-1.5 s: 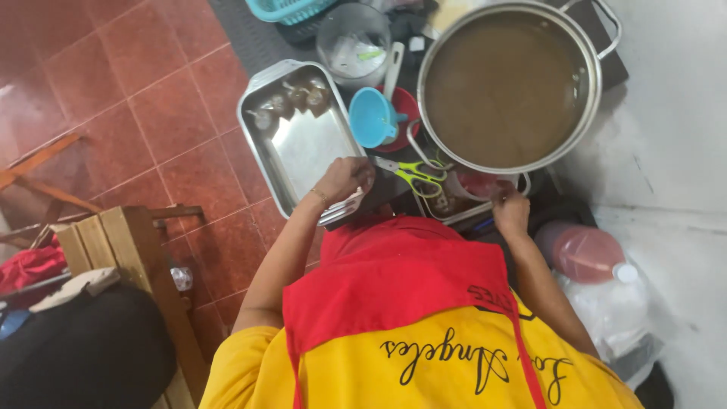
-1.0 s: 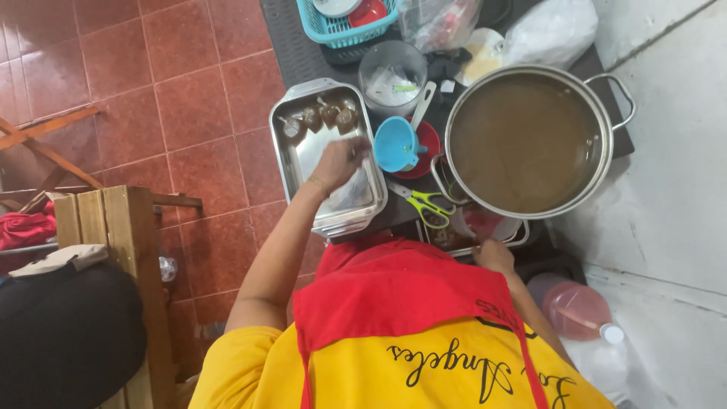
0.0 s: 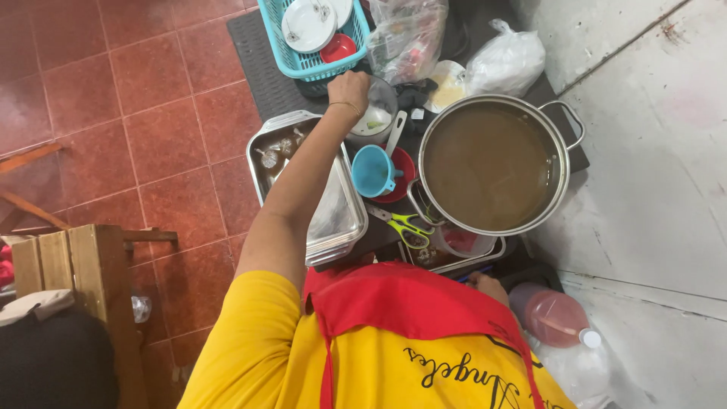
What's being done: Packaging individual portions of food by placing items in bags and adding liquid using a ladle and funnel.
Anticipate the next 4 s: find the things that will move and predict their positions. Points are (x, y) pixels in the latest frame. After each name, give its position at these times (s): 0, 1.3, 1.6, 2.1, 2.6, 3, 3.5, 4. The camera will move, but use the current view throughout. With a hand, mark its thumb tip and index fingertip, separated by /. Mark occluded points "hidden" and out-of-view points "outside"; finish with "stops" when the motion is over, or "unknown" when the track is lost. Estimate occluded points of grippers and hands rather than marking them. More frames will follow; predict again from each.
small clear plastic bag: hidden (348, 123) (342, 138) (252, 194) (234, 224) (286, 195) (310, 215) (309, 231)
left hand: (352, 94)/(362, 90) (341, 122)/(343, 128) (332, 134)/(337, 139) (241, 190)/(245, 184) (232, 207)/(233, 201) (283, 193)/(281, 193) (289, 221)/(286, 216) (263, 213)/(265, 225)
right hand: (467, 285)/(468, 281) (383, 197)/(373, 187) (343, 130)/(338, 129) (358, 99)/(362, 101) (366, 106)/(369, 110) (282, 166)/(287, 142) (344, 191)/(346, 206) (356, 191)/(347, 206)

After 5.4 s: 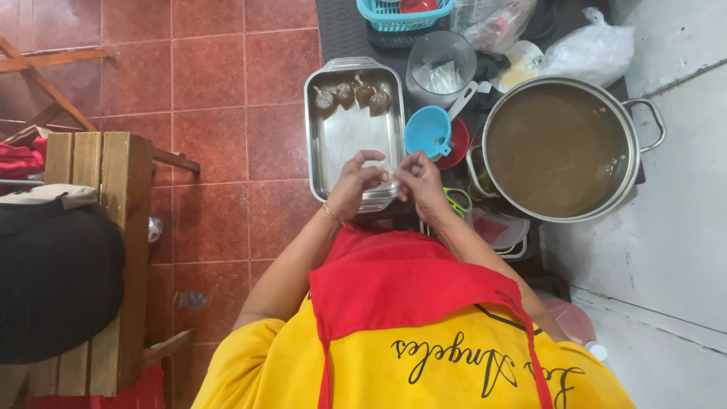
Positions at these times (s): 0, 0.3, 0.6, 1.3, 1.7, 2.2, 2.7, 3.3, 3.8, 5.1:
blue plastic funnel: (428, 132) (428, 132) (428, 132) (429, 136) (421, 133) (410, 135) (407, 126) (359, 128) (360, 124) (474, 123)
white plastic ladle: (459, 105) (459, 105) (459, 105) (459, 105) (459, 105) (459, 105) (459, 105) (453, 117) (458, 113) (598, 136)
small clear plastic bag: (391, 178) (384, 172) (387, 177) (368, 169) (377, 167) (388, 164) (397, 170) (363, 169) (365, 169) (437, 139)
left hand: (384, 169)/(383, 156) (377, 169)/(373, 150) (379, 175)/(376, 157) (371, 164)/(371, 155) (373, 164)/(378, 154) (393, 153)/(393, 142) (396, 170)/(393, 147) (380, 161)/(379, 142) (370, 163)/(365, 138) (445, 141)/(437, 132)
right hand: (394, 172)/(403, 164) (388, 177)/(398, 164) (397, 172)/(404, 163) (437, 170)/(434, 156) (426, 163)/(428, 156) (417, 166)/(420, 161) (405, 155)/(412, 150) (491, 80)/(487, 70) (473, 89)/(479, 88) (670, 161)/(656, 154)

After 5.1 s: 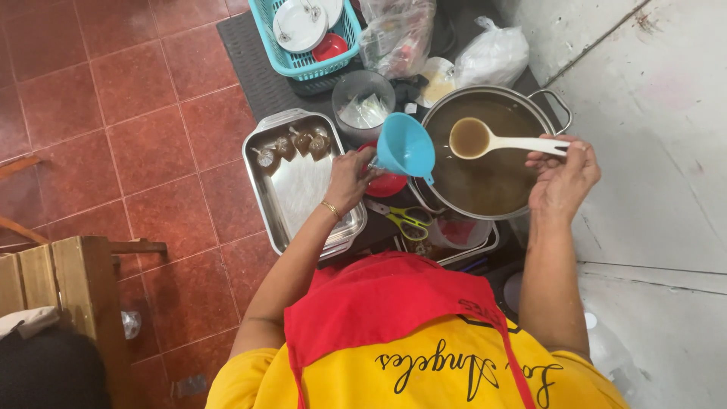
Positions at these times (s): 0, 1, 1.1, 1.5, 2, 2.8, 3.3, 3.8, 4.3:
blue plastic funnel: (404, 147) (377, 147) (366, 147) (327, 167) (334, 169) (366, 166) (351, 180) stops
white plastic ladle: (503, 142) (477, 112) (465, 99) (418, 109) (378, 138) (395, 153) stops
small clear plastic bag: (374, 172) (364, 187) (357, 181) (327, 189) (333, 195) (338, 190) (329, 206) (336, 221) (324, 186)
left hand: (382, 171)/(372, 166) (382, 173)/(384, 155) (371, 175)/(369, 158) (333, 185)/(329, 169) (340, 187)/(336, 162) (344, 193)/(341, 187) (333, 209)/(328, 200) (335, 215)/(332, 214) (314, 194)/(308, 180)
right hand: (573, 145)/(560, 141) (590, 125)/(558, 115) (561, 96)/(537, 92) (475, 96)/(459, 92) (377, 128)/(374, 125) (387, 136)/(385, 135) (339, 200)/(335, 203) (335, 215)/(342, 216) (341, 185)/(330, 173)

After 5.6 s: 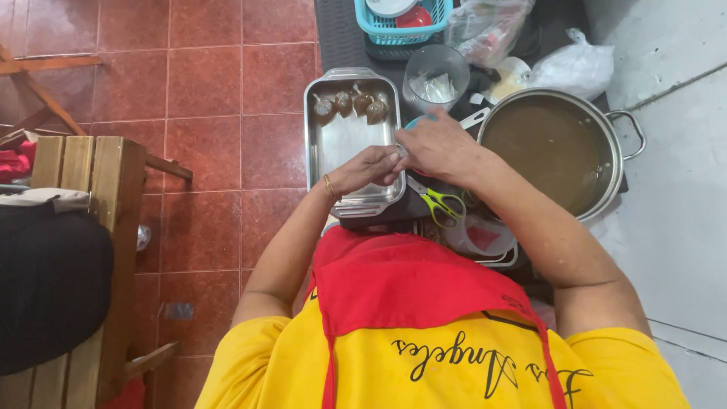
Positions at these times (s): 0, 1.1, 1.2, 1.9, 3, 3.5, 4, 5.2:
small clear plastic bag: (401, 157) (383, 141) (382, 145) (393, 162) (376, 157) (379, 143) (379, 164) (390, 165)
left hand: (401, 152)/(397, 174) (393, 130)/(386, 130) (392, 138)/(388, 138) (396, 156)/(395, 148) (390, 155)/(385, 145) (377, 138)/(378, 130) (378, 158)/(378, 155) (385, 154)/(392, 159)
right hand: (397, 167)/(405, 140) (387, 147)/(383, 152) (389, 151)/(390, 157) (402, 131)/(398, 139) (384, 149)/(385, 140) (384, 146)/(382, 142) (390, 140)/(392, 143) (394, 126)/(394, 145)

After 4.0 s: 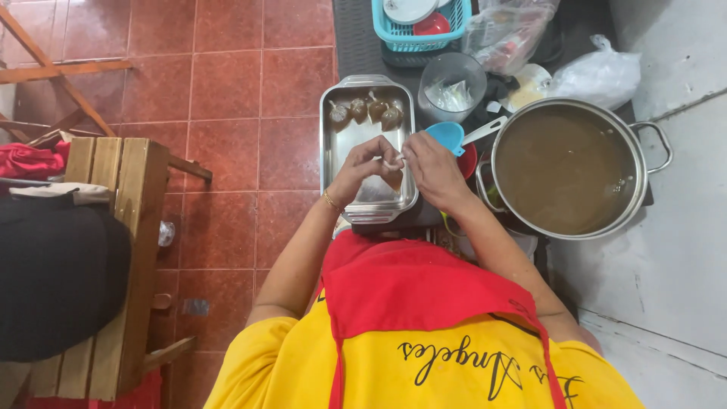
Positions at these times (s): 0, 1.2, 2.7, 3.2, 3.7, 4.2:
green-handled scissors: (446, 219) (446, 219) (437, 203) (454, 235) (400, 193) (398, 189)
small clear plastic bag: (392, 173) (403, 174) (372, 180) (371, 177) (369, 183) (368, 183)
left hand: (391, 168)/(391, 164) (399, 162)/(406, 167) (369, 166)/(370, 164) (366, 158)/(366, 156) (368, 164)/(364, 161) (370, 163)/(367, 161)
right hand: (403, 150)/(405, 152) (408, 135)/(408, 155) (454, 219)/(448, 205) (465, 252)/(468, 240) (413, 213)/(420, 197) (409, 205)/(415, 190)

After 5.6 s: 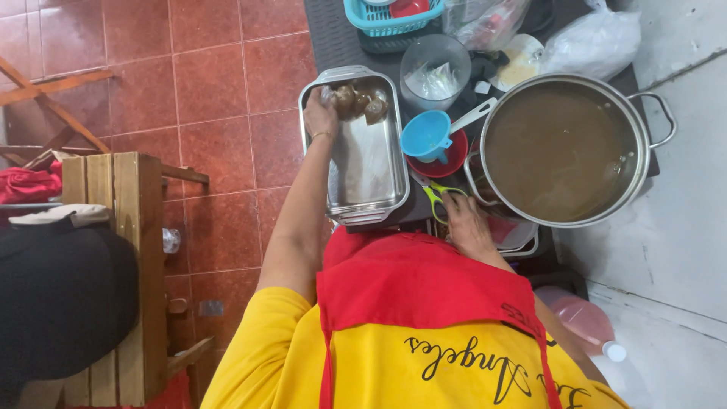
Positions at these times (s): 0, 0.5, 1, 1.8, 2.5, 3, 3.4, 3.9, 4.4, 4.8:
green-handled scissors: (434, 192) (448, 200) stops
small clear plastic bag: (331, 105) (343, 129) stops
small clear plastic bag: hidden hidden hidden (443, 77) (404, 113) (372, 207) (374, 202) (381, 196) stops
left hand: (331, 99)/(325, 90) (439, 231)/(449, 207) (402, 167)/(409, 156) (427, 69)/(438, 71) (410, 116)/(412, 92) (377, 203)/(373, 186) (372, 187)/(369, 177) (378, 188)/(373, 169) (379, 189)/(374, 171) (376, 190)/(374, 177)
right hand: (451, 219)/(445, 196) (437, 222)/(435, 219) (516, 238)/(519, 228) (506, 272)/(502, 256) (455, 199)/(449, 188) (380, 197)/(379, 194) (381, 200)/(384, 190) (388, 193)/(398, 185) stops

